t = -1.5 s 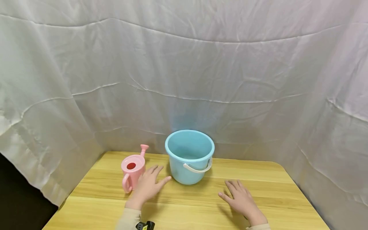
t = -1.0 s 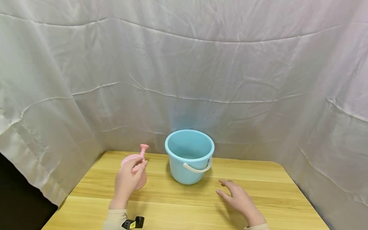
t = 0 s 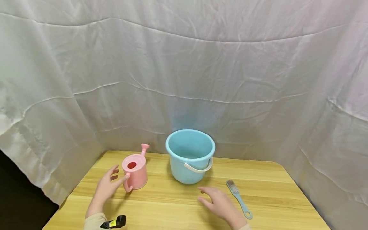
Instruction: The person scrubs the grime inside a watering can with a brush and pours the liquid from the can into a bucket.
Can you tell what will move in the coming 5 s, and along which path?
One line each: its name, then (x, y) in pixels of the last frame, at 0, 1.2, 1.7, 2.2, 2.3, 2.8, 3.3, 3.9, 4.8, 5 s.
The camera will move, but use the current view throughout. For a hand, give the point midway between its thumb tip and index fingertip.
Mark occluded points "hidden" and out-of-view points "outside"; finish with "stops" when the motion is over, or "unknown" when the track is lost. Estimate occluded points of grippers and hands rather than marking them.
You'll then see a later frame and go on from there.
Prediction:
pink watering can: (135, 172) (132, 174) (132, 177) (138, 181) (139, 182) (148, 185) (158, 187) (171, 190) (192, 194) (198, 195)
left hand: (124, 169) (120, 176) (119, 178) (125, 179) (126, 180) (137, 180) (148, 180) (163, 183) (184, 188) (189, 188)
right hand: (199, 193) (188, 200) (186, 200) (185, 202) (185, 202) (182, 203) (182, 198) (196, 197) (222, 200) (228, 200)

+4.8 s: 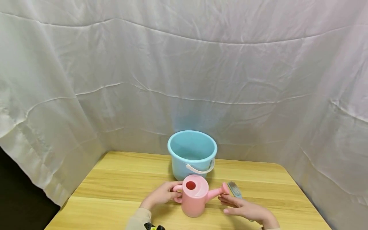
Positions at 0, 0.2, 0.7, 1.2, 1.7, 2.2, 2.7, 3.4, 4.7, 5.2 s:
pink watering can: (194, 195) (200, 196) (210, 197) stops
light blue scrub brush: (238, 195) (238, 195) (238, 195) (238, 195) (238, 195) (238, 195) (238, 195) (244, 199) (250, 196) (255, 192)
left hand: (185, 190) (191, 190) (200, 190) stops
right hand: (224, 202) (230, 202) (240, 201) (247, 197) (267, 179) (265, 186) (248, 205) (248, 209) (260, 202) (269, 199)

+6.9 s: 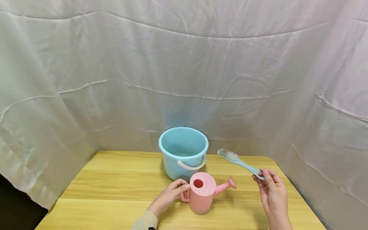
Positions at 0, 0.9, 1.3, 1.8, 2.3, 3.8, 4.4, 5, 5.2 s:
light blue scrub brush: (241, 164) (226, 166) (221, 173) (217, 178) (214, 180) (206, 177) (203, 175) (200, 177) (199, 178)
right hand: (264, 170) (251, 165) (243, 167) (235, 170) (230, 172) (213, 170) (207, 167) (203, 170) (202, 171)

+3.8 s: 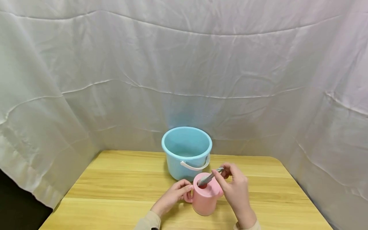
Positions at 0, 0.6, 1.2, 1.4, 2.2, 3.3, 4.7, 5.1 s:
light blue scrub brush: (210, 178) (206, 176) (203, 177) (202, 179) (200, 181) (205, 181) stops
right hand: (217, 170) (211, 168) (207, 170) (206, 172) (203, 176) (208, 177) (209, 176) (206, 179)

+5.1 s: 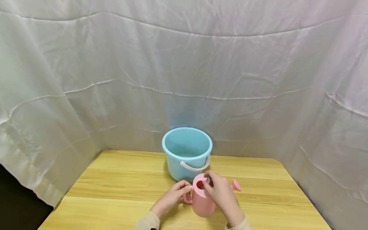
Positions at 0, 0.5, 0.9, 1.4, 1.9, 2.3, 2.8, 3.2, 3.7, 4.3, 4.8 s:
right hand: (206, 180) (206, 184) (206, 182) (206, 181) (204, 184) (203, 187) (203, 188) (203, 187) (204, 183) (206, 180) (202, 184)

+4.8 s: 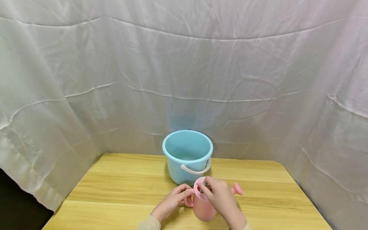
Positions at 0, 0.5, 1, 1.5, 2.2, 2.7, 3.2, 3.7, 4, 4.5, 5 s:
right hand: (203, 187) (201, 187) (201, 185) (204, 182) (203, 184) (200, 183) (201, 181) (207, 178) (205, 181) (201, 185) (202, 183)

